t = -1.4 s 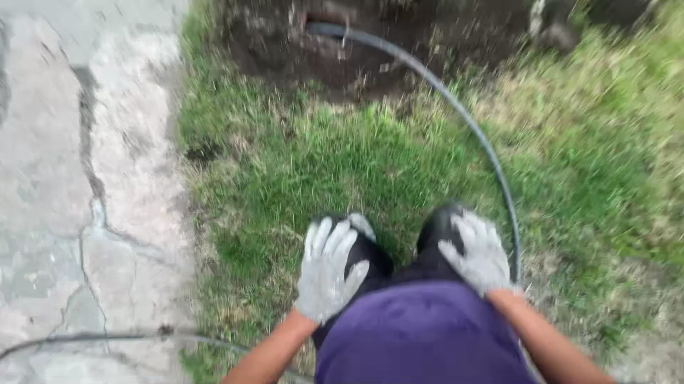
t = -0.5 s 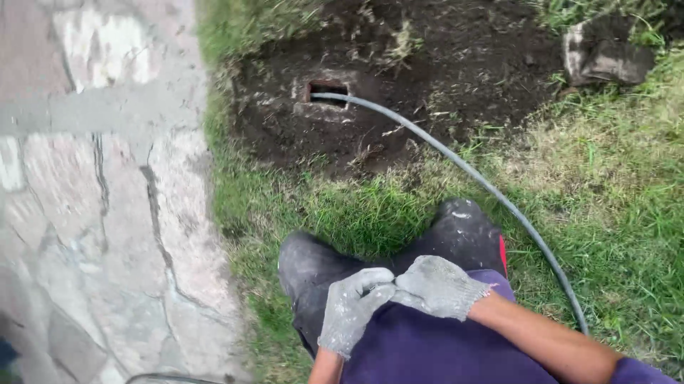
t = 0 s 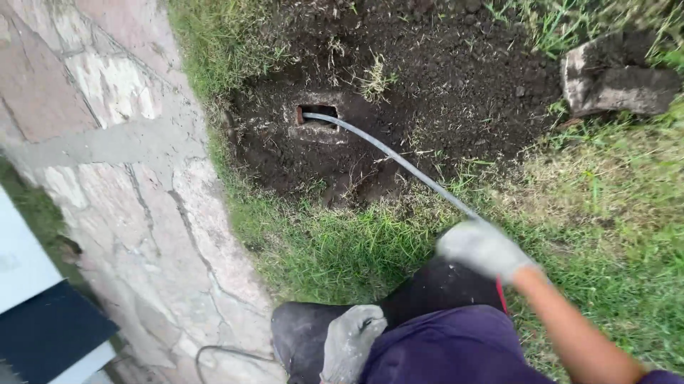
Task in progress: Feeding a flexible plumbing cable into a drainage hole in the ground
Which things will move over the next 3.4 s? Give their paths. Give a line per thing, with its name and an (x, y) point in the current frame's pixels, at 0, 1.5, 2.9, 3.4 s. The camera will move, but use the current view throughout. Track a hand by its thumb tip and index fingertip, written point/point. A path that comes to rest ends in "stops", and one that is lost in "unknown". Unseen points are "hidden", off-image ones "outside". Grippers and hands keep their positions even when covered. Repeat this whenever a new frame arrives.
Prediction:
left hand: (381, 326)/(381, 328) (356, 241)/(350, 245) (367, 245)/(358, 240) (365, 244)/(359, 239)
right hand: (442, 253)/(442, 261) (574, 170)/(569, 181) (561, 173)/(552, 186) (564, 172)/(558, 184)

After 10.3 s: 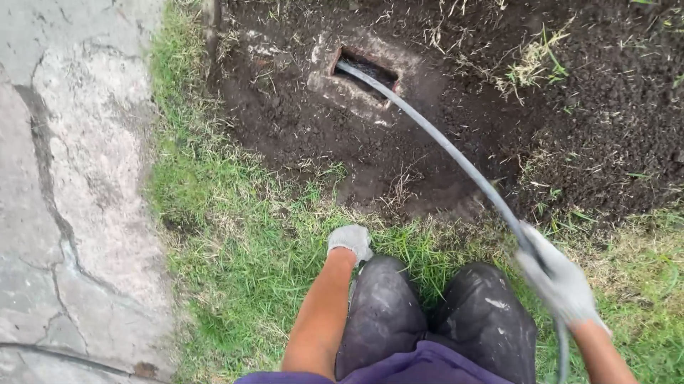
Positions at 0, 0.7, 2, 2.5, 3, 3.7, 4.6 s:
gray flexible plumbing cable: (492, 193) (475, 154) (453, 186) (467, 189) (453, 216) (432, 186) (441, 245)
left hand: (369, 257)/(359, 250) (373, 252)/(362, 248) (361, 248)/(359, 252) (367, 246)/(360, 254) (365, 243)/(360, 248) (364, 236)/(366, 241) (368, 221)/(358, 240)
right hand: (519, 256)/(525, 223) (488, 178)/(486, 157) (472, 227)/(476, 213) (465, 224)/(468, 202) (467, 264)/(472, 248) (454, 168)/(430, 171) (434, 192)/(421, 184)

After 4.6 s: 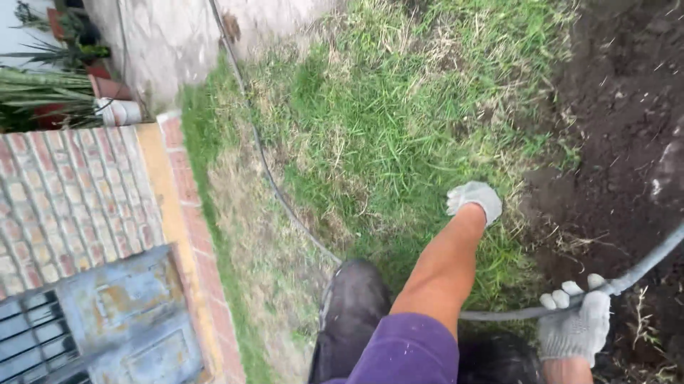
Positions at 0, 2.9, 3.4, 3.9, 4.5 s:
gray flexible plumbing cable: (524, 314) outside outside (538, 382) (374, 289)
right hand: (589, 296)/(597, 282) outside (594, 373)/(612, 378) outside (319, 254)/(337, 242)

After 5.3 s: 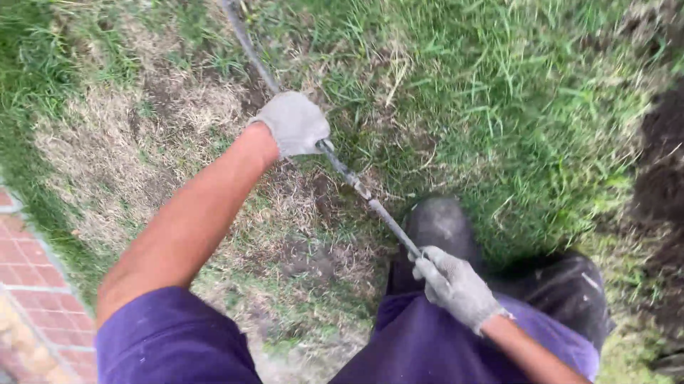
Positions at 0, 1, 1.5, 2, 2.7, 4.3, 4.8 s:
gray flexible plumbing cable: (390, 222) (378, 242) (366, 256) (349, 246) (439, 368) (673, 250) outside
left hand: (324, 142)/(305, 140) (308, 198)/(288, 196) (300, 210)/(289, 216) (295, 192)/(285, 193) (371, 330)/(370, 308) unknown
right hand: (417, 262)/(408, 267) (401, 261)/(397, 256) (382, 269)/(390, 287) (358, 261)/(366, 282) (636, 308)/(660, 280) outside outside

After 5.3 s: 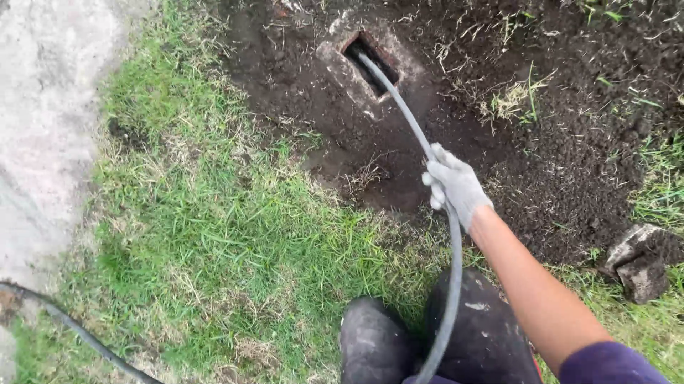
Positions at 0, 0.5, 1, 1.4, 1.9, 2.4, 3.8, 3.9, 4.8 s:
gray flexible plumbing cable: (456, 241) (435, 244) (411, 158) (418, 152) (418, 146) (421, 157) (445, 169) (441, 167) (424, 182)
left hand: (365, 372)/(365, 382) (269, 167)/(246, 162) (256, 148)/(230, 146) (256, 144)/(230, 142) (249, 137)/(227, 135) (251, 132)/(226, 132) (255, 142)/(226, 140) (252, 136)/(226, 136) (260, 137)/(230, 132)
right hand: (430, 165)/(431, 147) (405, 177)/(399, 161) (427, 183)/(423, 166) (419, 162)/(418, 148) (425, 162)/(417, 178) (426, 164)/(425, 184) (397, 133)/(413, 137) (379, 113)/(391, 114) (365, 99)/(380, 105)

